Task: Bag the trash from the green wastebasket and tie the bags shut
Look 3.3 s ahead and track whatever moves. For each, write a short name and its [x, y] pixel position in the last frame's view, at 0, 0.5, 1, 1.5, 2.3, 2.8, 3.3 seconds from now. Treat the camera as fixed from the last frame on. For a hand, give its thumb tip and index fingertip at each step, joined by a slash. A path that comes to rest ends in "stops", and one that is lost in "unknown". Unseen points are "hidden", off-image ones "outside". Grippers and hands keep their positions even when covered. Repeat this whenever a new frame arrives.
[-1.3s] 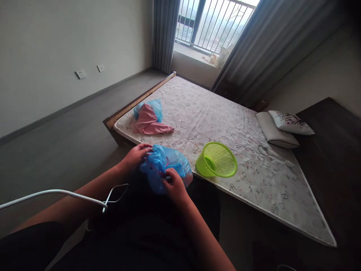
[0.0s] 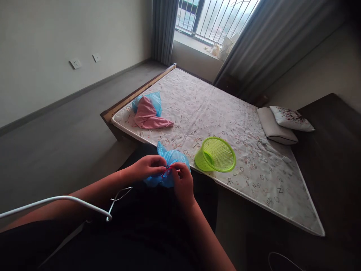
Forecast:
left hand: [168, 170]/[166, 169] [168, 171]/[168, 171] [166, 168]/[162, 169] [166, 171]/[167, 171] [161, 164]/[160, 165] [155, 152]/[154, 153] [142, 142]/[136, 145]
right hand: [172, 167]/[171, 167] [176, 168]/[174, 168] [190, 167]/[190, 164] [172, 168]/[170, 170] [209, 167]/[209, 170] [201, 165]/[203, 164] [221, 167]/[222, 162]

